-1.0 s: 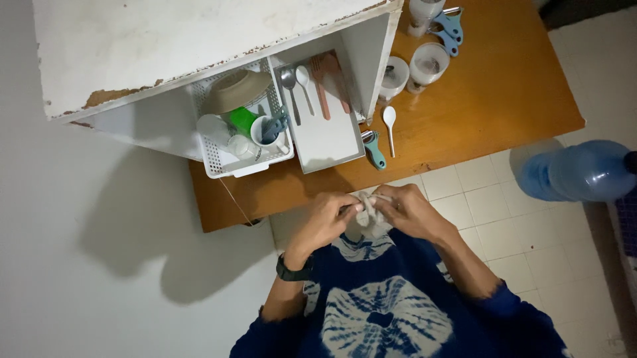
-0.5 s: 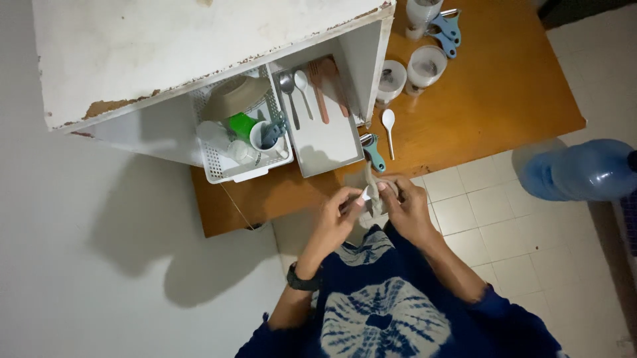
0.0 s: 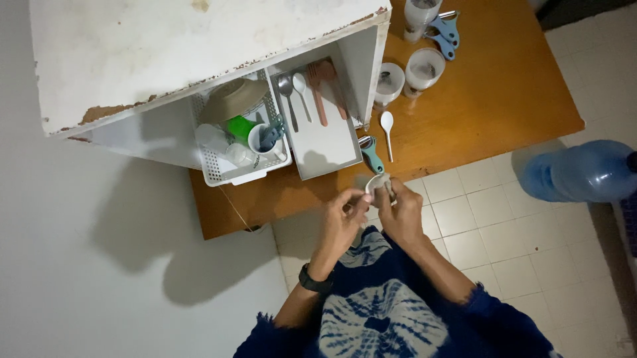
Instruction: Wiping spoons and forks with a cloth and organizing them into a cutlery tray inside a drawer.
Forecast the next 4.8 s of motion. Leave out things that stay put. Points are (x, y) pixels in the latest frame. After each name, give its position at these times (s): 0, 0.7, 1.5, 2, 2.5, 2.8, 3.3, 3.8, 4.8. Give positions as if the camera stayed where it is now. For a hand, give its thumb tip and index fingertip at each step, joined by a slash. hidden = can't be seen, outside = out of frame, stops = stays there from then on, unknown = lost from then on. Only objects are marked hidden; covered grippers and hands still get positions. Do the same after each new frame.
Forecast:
white plastic spoon: (369, 193) (366, 182) (336, 182) (346, 180) (377, 193) (379, 196) (363, 186) (380, 185) (348, 171)
small grey cloth: (379, 189) (378, 189) (371, 203) (366, 215) (380, 167) (384, 178) (429, 144) stops
left hand: (369, 199)/(369, 199) (365, 192)/(361, 193) (324, 174)/(331, 181) (338, 175)/(345, 178) (374, 191)/(375, 195) (375, 198)/(373, 197) (360, 190)/(359, 189) (377, 185)/(374, 185) (305, 178)/(305, 173)
right hand: (379, 185)/(381, 189) (374, 192)/(366, 185) (378, 212)/(374, 204) (364, 214)/(367, 215) (389, 189)/(385, 184) (395, 190)/(389, 176) (429, 155)/(425, 149) (422, 166)/(421, 160) (351, 189)/(356, 186)

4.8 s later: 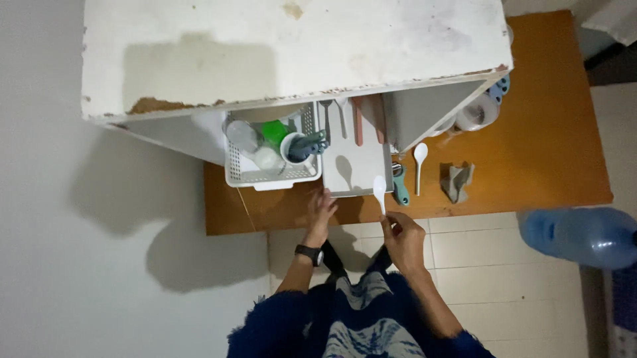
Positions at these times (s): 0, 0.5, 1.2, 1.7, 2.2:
white plastic spoon: (382, 199) (359, 180) (344, 149) (348, 150) (343, 144)
rectangular grey cutlery tray: (355, 141) (350, 161) (355, 182) (356, 182) (355, 177)
left hand: (326, 194)/(324, 186) (323, 214)/(321, 205) (332, 243)/(333, 232) (334, 243)/(334, 233) (333, 235)/(335, 224)
right hand: (382, 218)/(386, 214) (360, 196)/(364, 193) (345, 165)/(351, 170) (348, 166)/(355, 170) (347, 170)/(355, 168)

